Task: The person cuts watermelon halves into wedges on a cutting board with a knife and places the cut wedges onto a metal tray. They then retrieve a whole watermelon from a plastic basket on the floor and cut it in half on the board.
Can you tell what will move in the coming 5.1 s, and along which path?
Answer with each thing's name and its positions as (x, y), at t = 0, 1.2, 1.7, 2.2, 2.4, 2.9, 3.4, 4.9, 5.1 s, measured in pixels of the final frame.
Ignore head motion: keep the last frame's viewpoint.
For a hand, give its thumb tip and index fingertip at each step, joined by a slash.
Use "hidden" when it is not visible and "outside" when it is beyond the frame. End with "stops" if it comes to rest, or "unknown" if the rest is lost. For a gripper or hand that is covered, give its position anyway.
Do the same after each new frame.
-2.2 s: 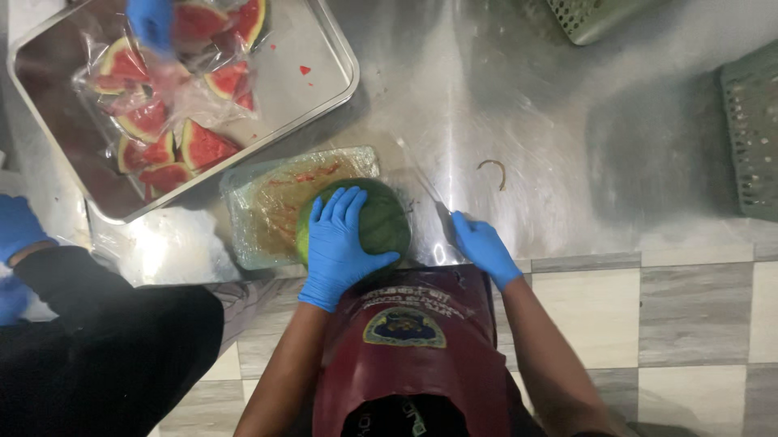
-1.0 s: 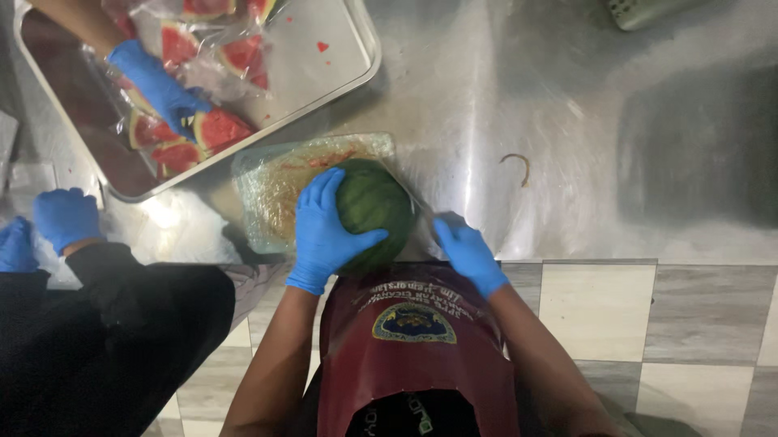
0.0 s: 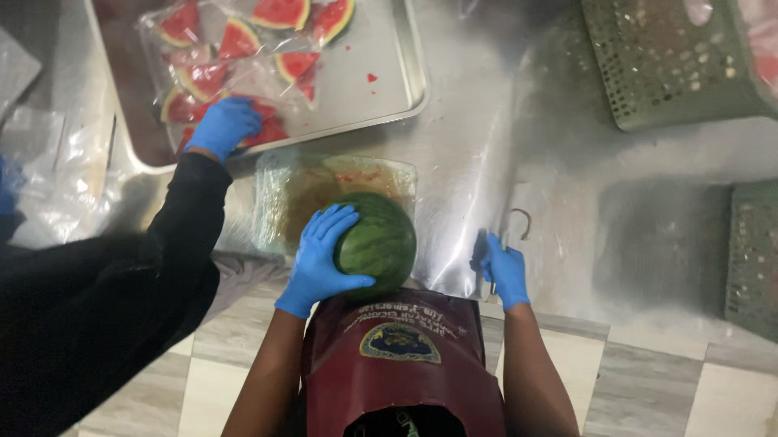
green watermelon: (363, 243) (339, 213) (338, 209) (343, 206) (342, 206) (334, 201) stops
long kitchen knife: (501, 218) (437, 209) (373, 229) (371, 225) (378, 229) (388, 222) (384, 212) (367, 195) (362, 195)
left hand: (374, 279)/(355, 214) (345, 204)/(303, 173) (348, 219)/(307, 181) (354, 213)/(308, 181) (355, 214)/(300, 189) (359, 214)/(299, 185) (358, 207)/(298, 178) (356, 204)/(298, 180) (361, 213)/(333, 177)
right hand: (479, 229)/(477, 252) (445, 255)/(444, 256) (403, 276)/(409, 267) (398, 275)/(400, 262) (403, 283)/(405, 267) (405, 278)/(418, 274) (399, 264)/(412, 259) (391, 242)/(410, 238) (388, 243)/(408, 237)

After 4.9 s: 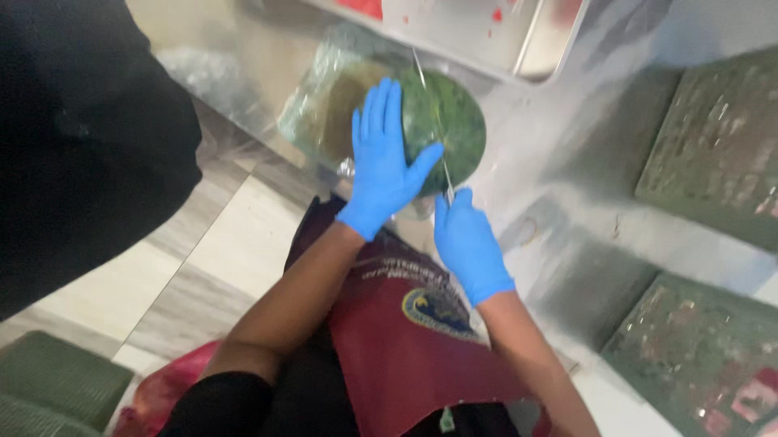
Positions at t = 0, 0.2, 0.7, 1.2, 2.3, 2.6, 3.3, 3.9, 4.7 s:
green watermelon: (427, 131) (423, 129) (421, 128) (424, 132) (431, 125) (435, 128) (435, 126) (428, 116) (412, 93)
long kitchen knife: (439, 140) (434, 137) (432, 139) (445, 140) (440, 172) (430, 167) (396, 159) (384, 156) (397, 194)
left hand: (443, 149)/(396, 85) (437, 159)/(440, 108) (430, 156)/(444, 117) (446, 168)/(459, 131) (440, 140)/(455, 98) (451, 160)/(454, 102) (425, 129)/(436, 76) (415, 109)/(427, 58) (395, 60)/(400, 11)
right hand: (440, 201)/(457, 205) (437, 200)/(454, 203) (442, 197)/(462, 199) (455, 186)/(476, 194) (447, 221)/(461, 226) (430, 211)/(442, 215) (400, 198)/(410, 197) (393, 191)/(402, 195) (408, 240)/(410, 233)

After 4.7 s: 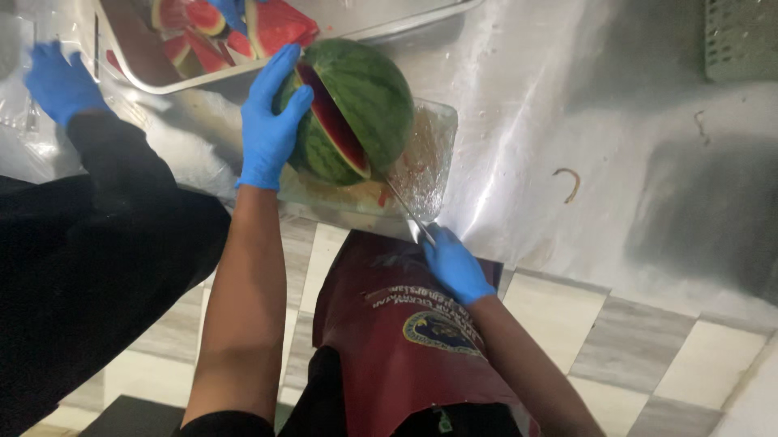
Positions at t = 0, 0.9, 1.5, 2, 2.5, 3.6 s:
green watermelon: (344, 112) (345, 139) (344, 157) (358, 158) (363, 150) (382, 146)
long kitchen knife: (400, 200) (441, 52) (480, 179) (473, 173) (449, 175) (404, 170)
left hand: (310, 94)/(293, 51) (343, 146)/(304, 73) (356, 157)/(331, 87) (376, 166)/(376, 93) (377, 171)/(380, 99) (382, 128)/(382, 64)
right hand: (427, 241)/(430, 233) (437, 131)/(435, 134) (501, 218)/(507, 212) (533, 189)/(543, 174) (466, 177)/(483, 168) (426, 170)/(431, 162)

